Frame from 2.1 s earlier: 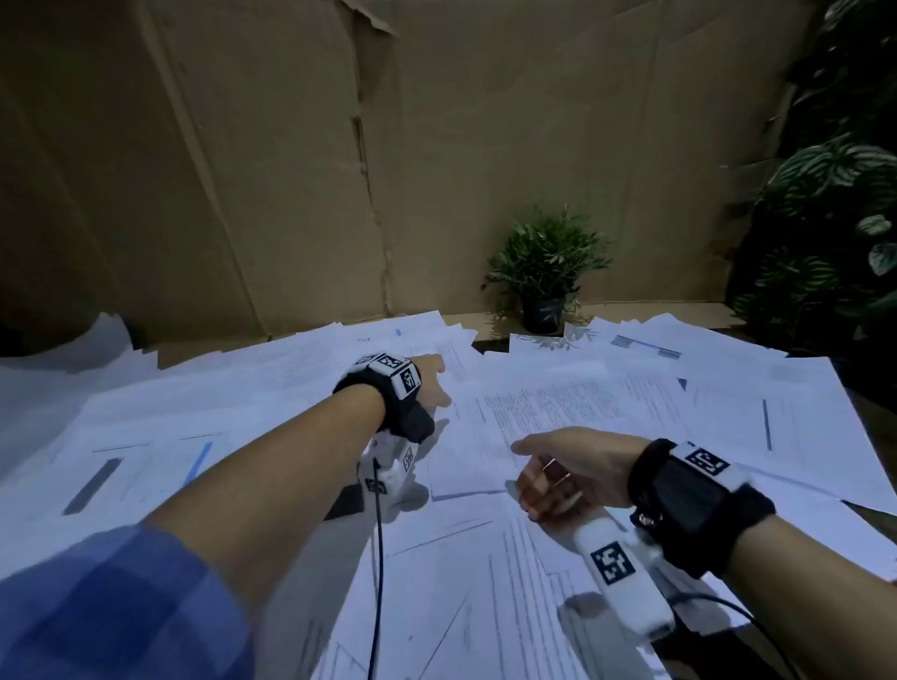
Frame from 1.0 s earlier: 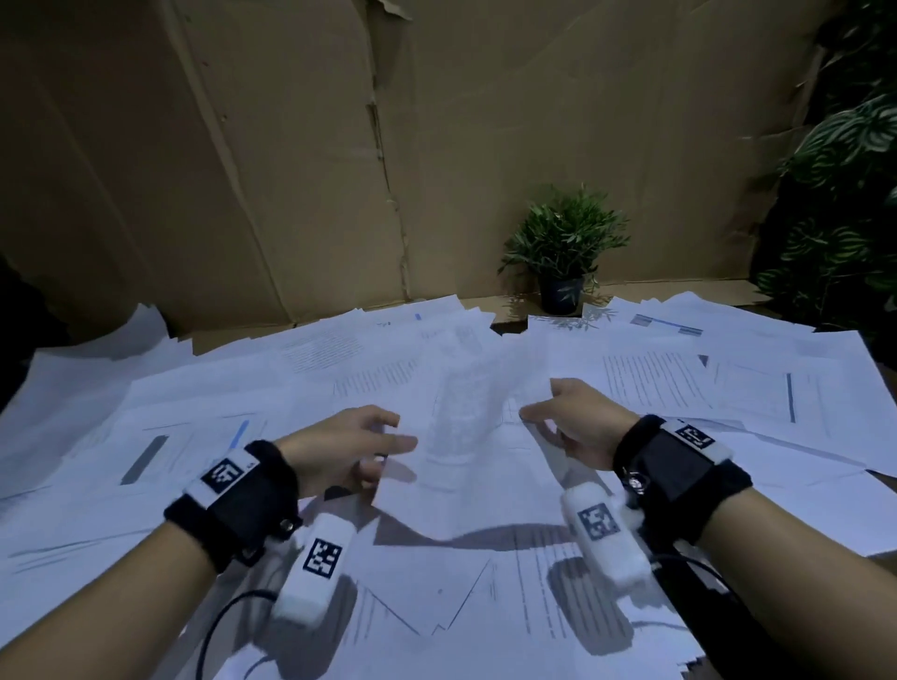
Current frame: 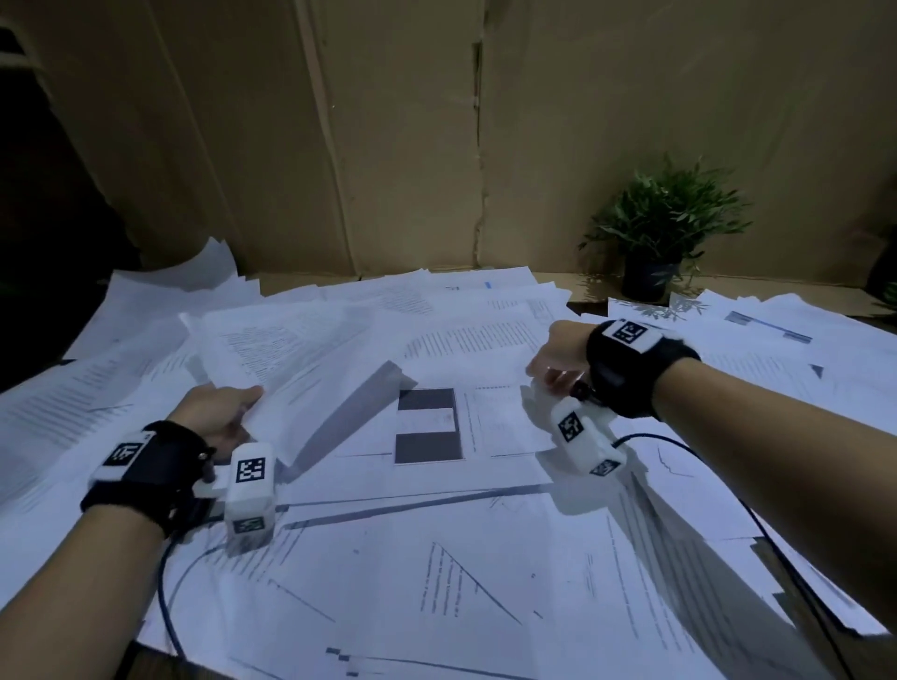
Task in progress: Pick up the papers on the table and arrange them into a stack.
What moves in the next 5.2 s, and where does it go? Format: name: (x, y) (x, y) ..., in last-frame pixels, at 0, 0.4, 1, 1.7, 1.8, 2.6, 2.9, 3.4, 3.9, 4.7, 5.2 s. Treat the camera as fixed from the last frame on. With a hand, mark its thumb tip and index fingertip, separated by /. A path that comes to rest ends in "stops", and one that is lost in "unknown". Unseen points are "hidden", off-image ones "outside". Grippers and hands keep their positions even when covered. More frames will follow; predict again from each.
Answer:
stack of printed white papers: (292, 367) (275, 354) (295, 361) (297, 359) (297, 361) (328, 358) (322, 369) (325, 423) (374, 380) (259, 362) (261, 361)
sheet with two dark grey blocks: (435, 425) (435, 425) (435, 425) (427, 429) (425, 429) (521, 278) (453, 334) (411, 365) (403, 371) (274, 358) (276, 357)
left hand: (260, 392)/(257, 400) (259, 388)/(263, 389) (262, 388)/(265, 371) (264, 386)/(268, 369) (264, 386)/(268, 369) (283, 373)/(292, 352) (298, 356)/(327, 347) (298, 328)/(323, 325) (313, 361)/(323, 347) (239, 379)/(232, 373) unknown
right hand: (530, 374)/(542, 378) (519, 419)/(537, 414) (530, 411)/(544, 386) (517, 396)/(508, 359) (519, 399)/(512, 366) (547, 147)/(518, 137) (346, 207)/(330, 216) (335, 242)/(323, 249) (350, 260)/(356, 232) (529, 337)/(540, 340) (521, 403)/(542, 409)

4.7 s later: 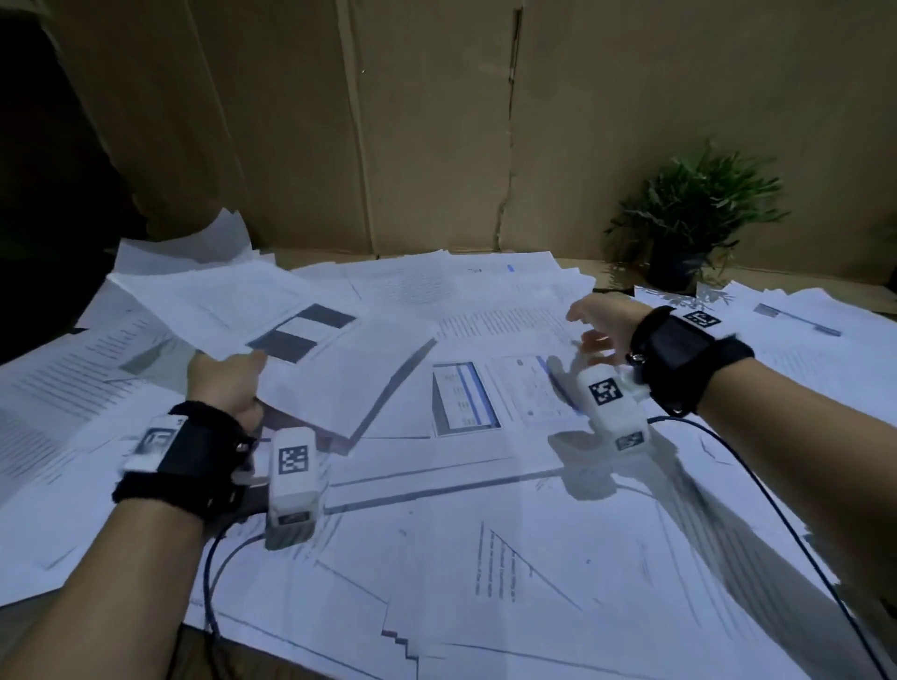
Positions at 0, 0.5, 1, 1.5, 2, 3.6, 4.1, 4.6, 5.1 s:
stack of printed white papers: (287, 336) (289, 335) (290, 335) (317, 326) (332, 312) (291, 318) (311, 326) (330, 333) (355, 352)
sheet with two dark grey blocks: (297, 334) (298, 333) (300, 333) (327, 338) (340, 326) hidden hidden hidden hidden
sheet with blue screenshots: (469, 395) (469, 395) (447, 399) (582, 256) (529, 187) (294, 318) (315, 324) (333, 330) (362, 352)
printed text sheet: (484, 322) (484, 322) (484, 322) (484, 322) (484, 322) (484, 322) (531, 303) (569, 287) (614, 171)
right hand: (567, 320)/(576, 324) (563, 387)/(581, 393) (543, 400)/(568, 389) (667, 126)/(632, 128) outside/(528, 6) (582, 342)/(573, 392) unknown

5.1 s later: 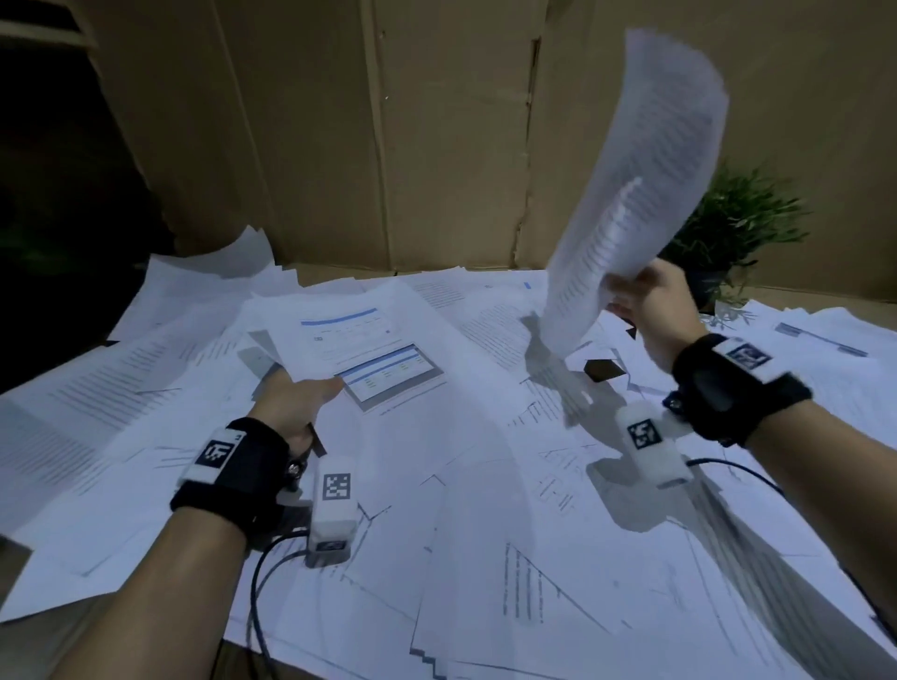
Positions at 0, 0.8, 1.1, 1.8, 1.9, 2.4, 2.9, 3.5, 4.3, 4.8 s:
stack of printed white papers: (376, 367) (387, 381) (346, 374) (375, 385) (396, 392) (405, 382) (403, 363) (329, 339) (341, 351) (338, 348)
printed text sheet: (638, 196) (397, 381) (353, 377) hidden hidden hidden hidden hidden hidden hidden
printed text sheet: (498, 336) (498, 336) (498, 336) (537, 241) (492, 248) (418, 377) (414, 370) (349, 339) stops
printed text sheet: hidden hidden hidden hidden hidden hidden hidden (503, 393) (483, 411) (550, 305)
left hand: (342, 378)/(342, 367) (340, 379)/(343, 365) (308, 389)/(296, 397) (336, 383)/(339, 385) (347, 385)/(356, 373) (369, 381)/(377, 363) (354, 363)/(363, 354) (303, 368)/(286, 352) (313, 375)/(285, 368) (308, 374)/(289, 359)
right hand: (606, 286)/(593, 269) (494, 351)/(491, 357) (560, 344)/(548, 349) (598, 172)/(583, 179) (566, 185)/(545, 183) (479, 347)/(481, 334) (471, 369)/(451, 353) (577, 363)/(589, 376) (519, 398)/(509, 340) (630, 289)/(628, 298)

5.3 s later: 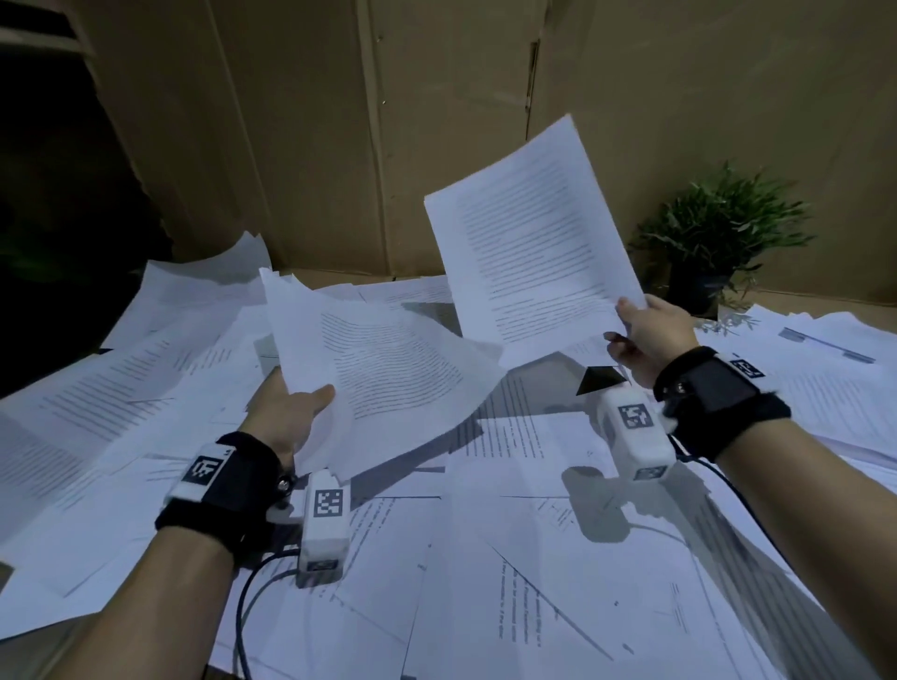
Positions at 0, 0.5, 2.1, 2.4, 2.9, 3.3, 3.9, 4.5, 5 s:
stack of printed white papers: (378, 367) (365, 369) (335, 352) (335, 355) (373, 360) (378, 355) (399, 345) (320, 331) (316, 347)
printed text sheet: (390, 367) (351, 383) hidden hidden hidden hidden hidden hidden hidden
printed text sheet: (533, 250) (449, 333) (362, 355) (362, 357) (390, 364) (395, 359) hidden hidden hidden
text sheet with small flowchart: (491, 423) (491, 423) (491, 423) (504, 409) (556, 295) (519, 303) (431, 359) (339, 334) (332, 343)
sheet with two text blocks: hidden hidden hidden hidden (517, 440) (517, 440) (517, 440) (517, 440) (484, 434)
left hand: (328, 385)/(330, 362) (329, 388)/(332, 370) (303, 377)/(288, 369) (313, 403)/(286, 382) (324, 384)/(326, 360) (336, 377)/(345, 355) (346, 360)/(356, 336) (295, 379)/(287, 350) (281, 388)/(282, 370)
right hand: (620, 303)/(611, 299) (537, 332)/(532, 336) (528, 400)/(550, 382) (580, 352)/(578, 357) (656, 353)/(652, 347) (620, 358)/(614, 354) (529, 420)/(523, 406) (566, 369)/(562, 372) (534, 395)/(543, 380)

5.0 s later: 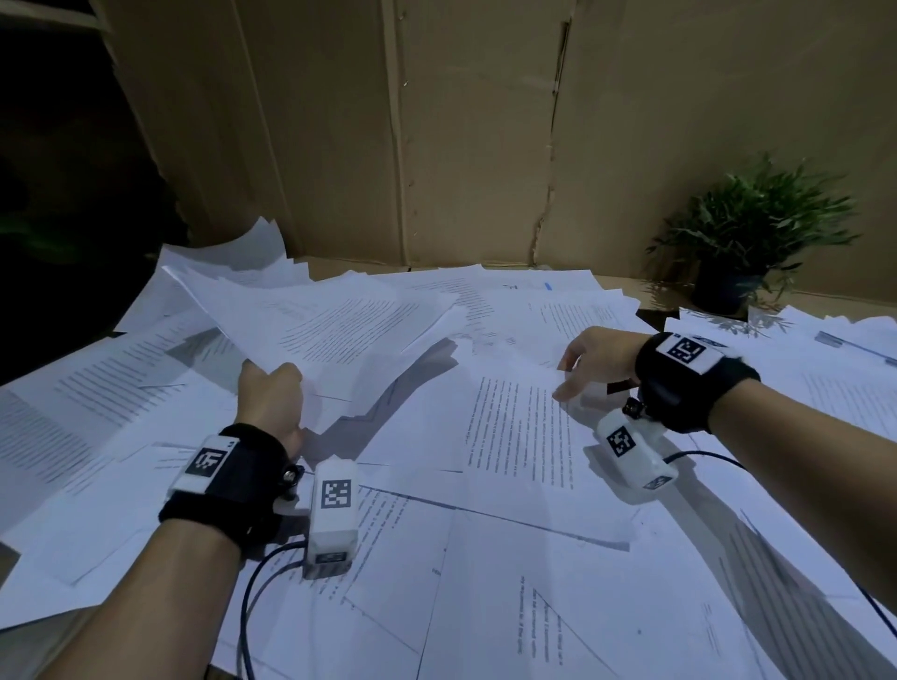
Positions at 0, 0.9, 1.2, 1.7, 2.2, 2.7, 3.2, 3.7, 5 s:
stack of printed white papers: (329, 336) (333, 338) (332, 334) (342, 336) (372, 326) (411, 338) (431, 361) (470, 356) (508, 283)
text sheet with small flowchart: (348, 334) (351, 336) (346, 336) (352, 336) (384, 327) hidden hidden hidden hidden
sheet with two text blocks: (505, 435) (507, 439) (506, 444) (529, 456) (617, 268) (449, 373) (459, 358) (485, 353) (513, 283)
left hand: (293, 378)/(295, 360) (298, 377)/(303, 349) (300, 376)/(301, 349) (302, 376)/(310, 354) (319, 360)/(342, 342) (373, 344)/(378, 320) (400, 350)/(390, 321) (387, 328)/(411, 316) (417, 355)/(416, 339)
right hand: (554, 394)/(564, 379) (553, 412)/(562, 378) (555, 399)/(554, 368) (564, 388)/(572, 391) (677, 337)/(668, 329) (546, 385)/(542, 394) (547, 378)/(537, 388) (559, 353)/(537, 364) (552, 363)/(533, 334)

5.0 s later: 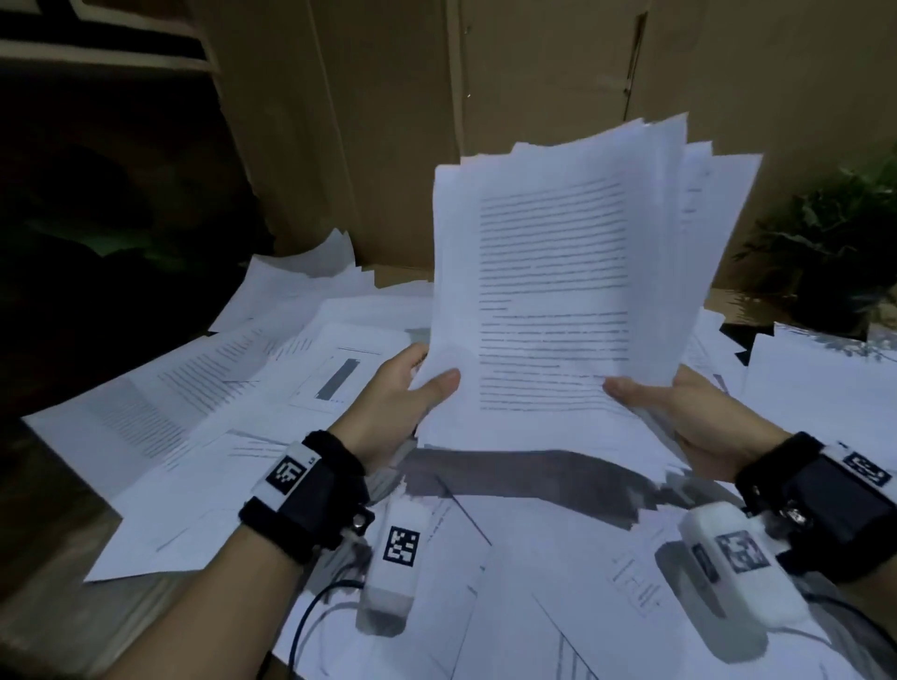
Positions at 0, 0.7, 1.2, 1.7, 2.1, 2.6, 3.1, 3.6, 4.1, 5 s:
stack of printed white papers: (561, 294) (582, 327) (591, 237) (577, 249) (598, 234) (635, 248) (627, 247) (609, 219) (664, 281) (631, 296)
sheet with two text blocks: (552, 297) (574, 326) (581, 244) (567, 256) (593, 238) (628, 248) (620, 247) (602, 218) (661, 281) (628, 296)
sheet with grey and blue bars: (350, 381) (350, 381) (350, 381) (350, 381) (350, 381) (350, 381) (350, 381) (350, 381) (404, 406) (415, 376)
left hand: (461, 365)/(464, 349) (468, 337)/(450, 368) (491, 343)/(491, 309) (506, 355)/(541, 397) (540, 346)/(574, 406) (552, 372)/(551, 418) (515, 353)/(527, 366) (462, 360)/(478, 374) (319, 399)/(297, 404) (339, 334)/(351, 345)
right hand: (607, 380)/(588, 349) (627, 394)/(605, 354) (653, 333)/(632, 305) (657, 329)/(632, 304) (677, 323)/(644, 290) (694, 312)/(665, 270) (681, 330)/(645, 299) (636, 376)/(613, 351) (663, 384)/(648, 348) (660, 394)/(644, 357)

